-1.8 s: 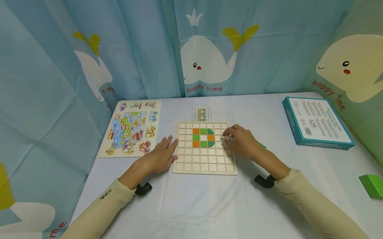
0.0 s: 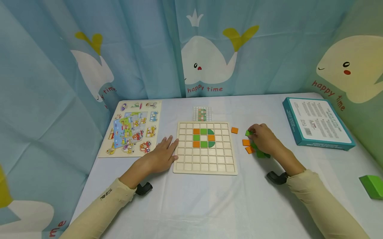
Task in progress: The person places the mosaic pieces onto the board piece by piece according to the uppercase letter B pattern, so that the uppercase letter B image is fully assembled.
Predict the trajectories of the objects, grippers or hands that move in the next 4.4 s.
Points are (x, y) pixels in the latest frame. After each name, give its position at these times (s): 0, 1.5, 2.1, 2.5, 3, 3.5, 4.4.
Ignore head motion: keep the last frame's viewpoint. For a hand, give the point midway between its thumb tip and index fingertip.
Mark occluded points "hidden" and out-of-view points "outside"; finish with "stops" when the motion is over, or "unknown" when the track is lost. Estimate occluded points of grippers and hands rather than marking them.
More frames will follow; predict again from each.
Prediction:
light green square tile: (248, 133) (196, 151) stops
orange square tile: (235, 130) (235, 130) (235, 130) (234, 130) (234, 131) (223, 138) (204, 151)
right hand: (257, 134) (204, 155) (236, 129) (243, 130) (243, 130) (232, 138) (213, 154)

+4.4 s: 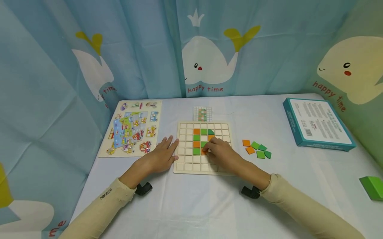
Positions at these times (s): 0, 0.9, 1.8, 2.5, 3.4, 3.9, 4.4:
dark green quarter-circle tile: (262, 147) (262, 146) (261, 136) (256, 134) (242, 136) (213, 150) (212, 151)
right hand: (213, 154) (267, 147) (269, 134) (263, 134) (249, 136) (221, 152) (219, 155)

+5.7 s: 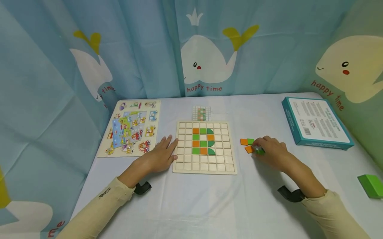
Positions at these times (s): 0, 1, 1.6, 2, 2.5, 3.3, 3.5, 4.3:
orange square tile: (249, 149) (241, 149) (209, 155) (196, 158) stops
light green square tile: (251, 141) (251, 141) (251, 141) (251, 141) (251, 141) (249, 140) (248, 140) (226, 148)
right hand: (260, 151) (249, 150) (218, 156) (205, 162) (210, 159) (256, 141) (256, 141) (234, 149)

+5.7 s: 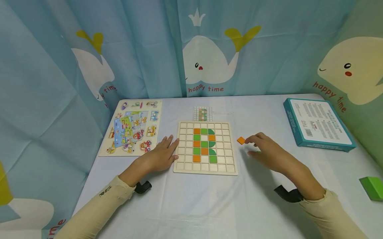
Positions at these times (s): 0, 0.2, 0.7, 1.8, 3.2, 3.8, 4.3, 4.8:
light green square tile: (260, 154) (261, 154) (256, 155) (206, 160) (197, 166) stops
orange square tile: (241, 140) (241, 140) (241, 140) (241, 140) (241, 140) (238, 138) (236, 140) (212, 157)
right hand: (253, 150) (266, 156) (265, 157) (214, 163) (249, 141) (248, 140) (245, 140) (222, 158)

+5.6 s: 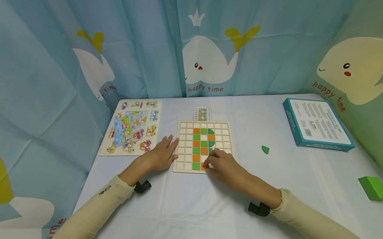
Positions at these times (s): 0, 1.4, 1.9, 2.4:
dark green quarter-circle tile: (266, 149) (251, 148) (248, 149) (230, 155)
right hand: (215, 168) (256, 151) (255, 151) (237, 156)

